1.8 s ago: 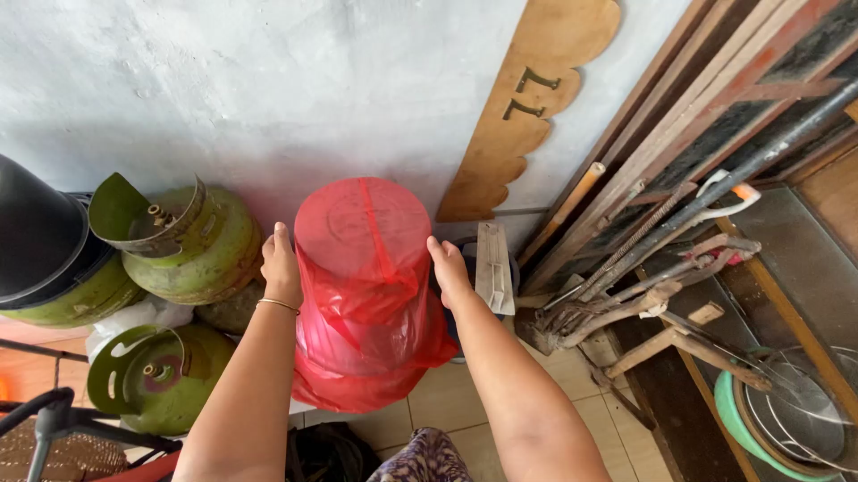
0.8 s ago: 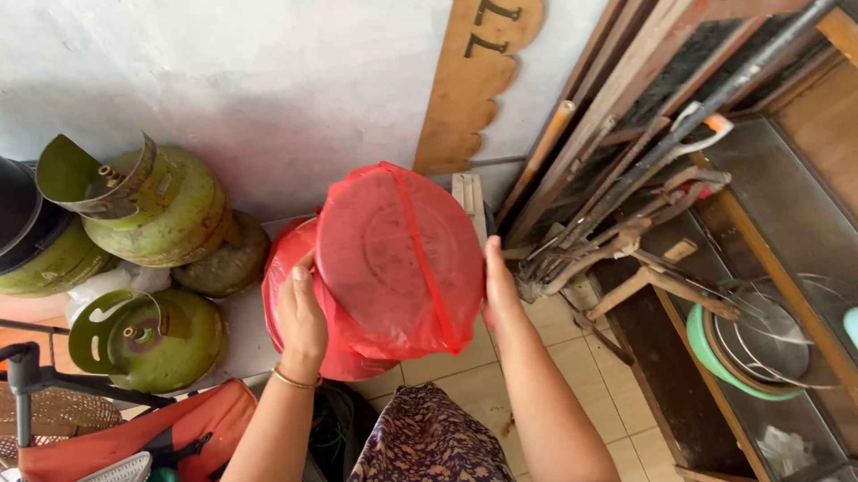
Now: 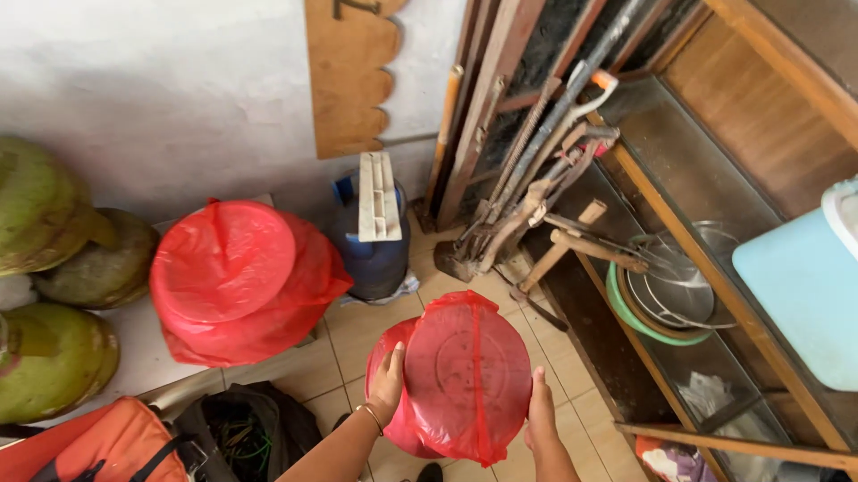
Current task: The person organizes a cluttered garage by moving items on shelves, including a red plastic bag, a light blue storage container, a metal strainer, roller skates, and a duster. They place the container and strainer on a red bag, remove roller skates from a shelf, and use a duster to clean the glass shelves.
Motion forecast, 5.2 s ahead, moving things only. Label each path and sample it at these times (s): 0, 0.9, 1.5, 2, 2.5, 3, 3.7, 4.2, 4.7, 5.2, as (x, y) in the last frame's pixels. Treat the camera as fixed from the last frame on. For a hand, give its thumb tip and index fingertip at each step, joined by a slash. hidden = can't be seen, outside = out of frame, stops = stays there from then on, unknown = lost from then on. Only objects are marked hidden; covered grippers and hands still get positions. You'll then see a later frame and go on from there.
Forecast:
large basin wrapped in red plastic bag: (241, 281) (241, 281) (241, 281) (241, 281) (268, 295) (257, 285) (211, 291) (220, 300) (262, 293) (262, 293)
left hand: (398, 347)/(405, 354) (419, 347)/(420, 360) (418, 355)/(408, 360) (274, 392)/(279, 389) (213, 380)/(213, 375) (209, 320)/(199, 319) (215, 327)/(203, 314) (212, 405)/(210, 410) (248, 432)/(241, 438) (259, 395)/(235, 387)
right hand: (544, 370)/(514, 379) (521, 396)/(499, 402) (516, 389)/(502, 395) (342, 296)/(341, 305) (323, 313)/(327, 312) (314, 308)/(320, 301) (318, 311)/(324, 308) (329, 324)/(332, 328) (407, 378)/(419, 370) (466, 401)/(467, 395)

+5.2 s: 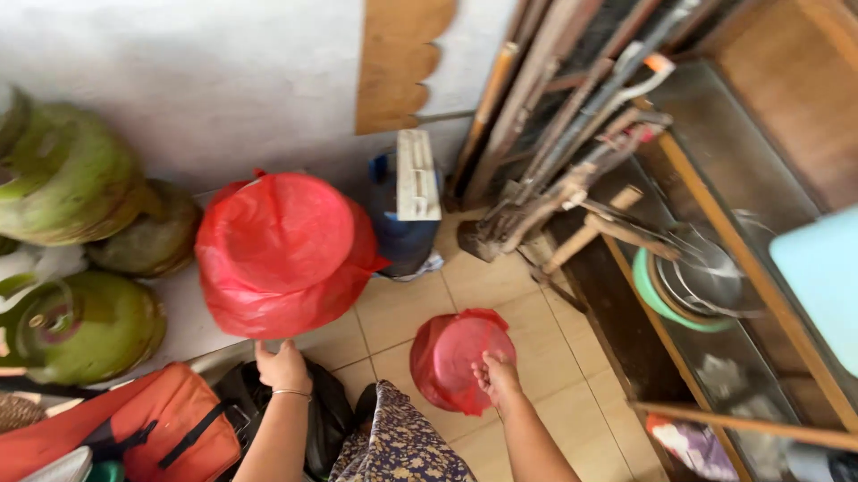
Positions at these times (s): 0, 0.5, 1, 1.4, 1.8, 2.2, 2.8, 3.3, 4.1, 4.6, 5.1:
left hand: (286, 342)/(262, 334) (297, 284)/(271, 296) (374, 217)/(375, 214) (385, 209)/(388, 207) (433, 186)/(433, 186) (532, 162)/(524, 153) outside outside outside outside (681, 87)/(693, 71)
right hand: (487, 353)/(487, 347) (569, 379)/(560, 378) (632, 396)/(624, 388) (639, 409)/(630, 405) (689, 391)/(679, 386) (808, 368)/(797, 364) outside outside outside outside outside

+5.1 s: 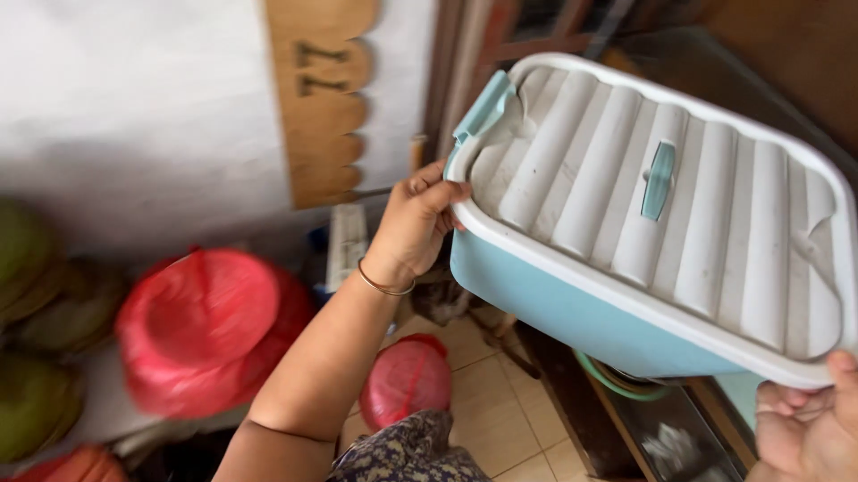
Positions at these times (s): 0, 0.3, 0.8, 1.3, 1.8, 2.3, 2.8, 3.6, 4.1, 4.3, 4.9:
large basin wrapped in red plastic bag: (212, 329) (212, 329) (212, 329) (212, 329) (212, 329) (212, 329) (212, 329) (169, 422) (176, 405) (192, 400) (206, 415)
light blue storage box with white ribbed lid: (650, 221) (432, 232) (239, 268) (230, 293) (236, 313) (237, 322) (234, 331) (186, 320) (146, 310) stops
left hand: (460, 192)/(470, 178) (287, 265)/(296, 233) (138, 343)/(128, 321) (142, 378)/(132, 356) (144, 409)/(127, 385) (150, 425)/(128, 405) (125, 435)/(105, 420) (88, 433)/(73, 416) (66, 441)/(55, 414) (75, 437)/(65, 412) (63, 443)/(56, 413)
right hand: (849, 356)/(821, 329) (559, 296)/(559, 298) (348, 281)/(360, 282) (328, 309)/(341, 311) (342, 325)/(357, 316) (344, 326)/(357, 320) (372, 332)/(368, 342) (280, 379)/(282, 382) (262, 382)/(263, 377) (264, 373)/(268, 374) (266, 376)/(266, 385)

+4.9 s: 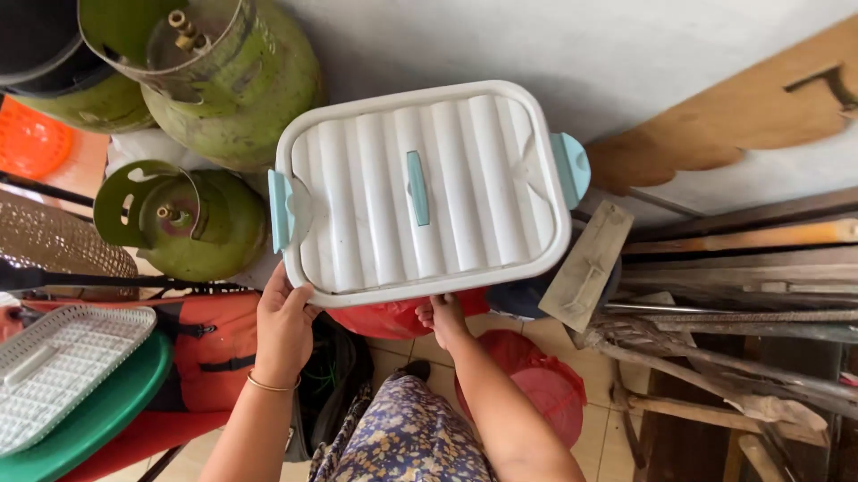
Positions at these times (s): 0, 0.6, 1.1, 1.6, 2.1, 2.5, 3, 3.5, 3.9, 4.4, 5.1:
large basin wrapped in red plastic bag: (398, 316) (420, 328) stops
light blue storage box with white ribbed lid: (421, 193) (420, 204) (411, 210) (435, 179) stops
left hand: (306, 290)/(302, 251) (320, 288)/(317, 264) (311, 284)/(314, 274) (412, 240)/(378, 207) (698, 282)/(699, 249) (790, 397)/(786, 377) (796, 448)/(794, 437) outside outside outside outside
right hand: (433, 291)/(429, 299) (545, 402)/(544, 395) (579, 450)/(578, 444) (661, 448)/(649, 445) outside outside outside outside outside outside outside

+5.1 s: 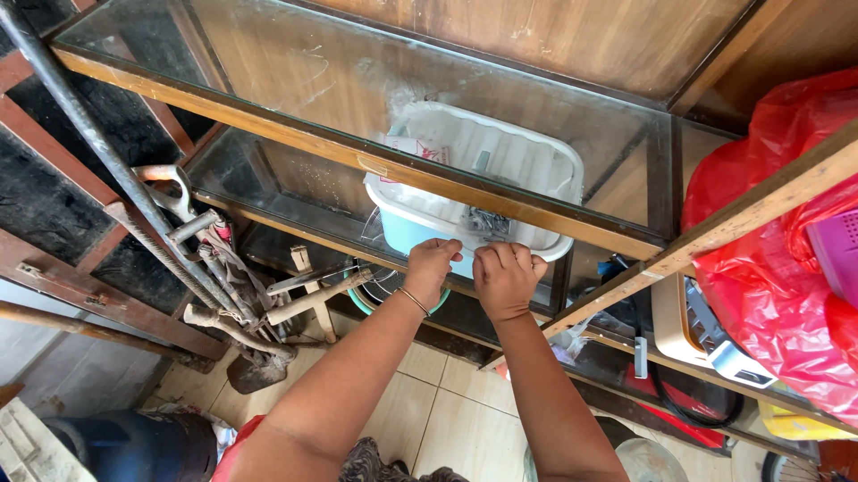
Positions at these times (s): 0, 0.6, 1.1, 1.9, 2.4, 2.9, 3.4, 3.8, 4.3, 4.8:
light blue storage box with packets on its white lid: (469, 194) (468, 196) (470, 195) (467, 201) (463, 209) (466, 251) (425, 292) (302, 351) outside outside
left hand: (458, 242)/(459, 249) (457, 248)/(455, 254) (455, 249)/(452, 255) (477, 222)/(474, 221) (352, 209)/(362, 214) (344, 228)/(364, 246) (283, 339)/(310, 326) outside/(159, 438) outside unknown
right hand: (479, 249)/(479, 252) (471, 252)/(472, 254) (506, 261)/(502, 265) (521, 251)/(522, 247) (566, 247)/(552, 251) (585, 300)/(569, 293) (546, 351)/(539, 341) (441, 376)/(434, 365) (269, 441)/(255, 429) outside

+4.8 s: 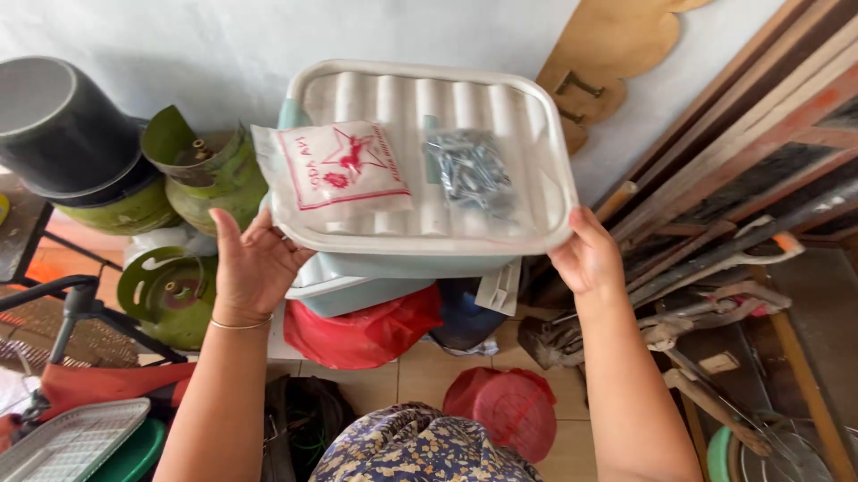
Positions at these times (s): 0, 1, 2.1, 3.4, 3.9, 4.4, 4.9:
light blue storage box with packets on its white lid: (422, 167) (346, 185) (283, 123) (283, 123) (283, 123) hidden hidden
left hand: (203, 214)/(291, 191) (172, 256)/(224, 245) (406, 232)/(415, 236) (550, 369)/(551, 368) (538, 321)/(539, 317) (487, 312)/(488, 311) (506, 312)/(508, 311)
right hand: (578, 213)/(576, 215) (487, 159)/(488, 173) (597, 337)/(580, 342) outside outside outside (651, 430)/(632, 425)

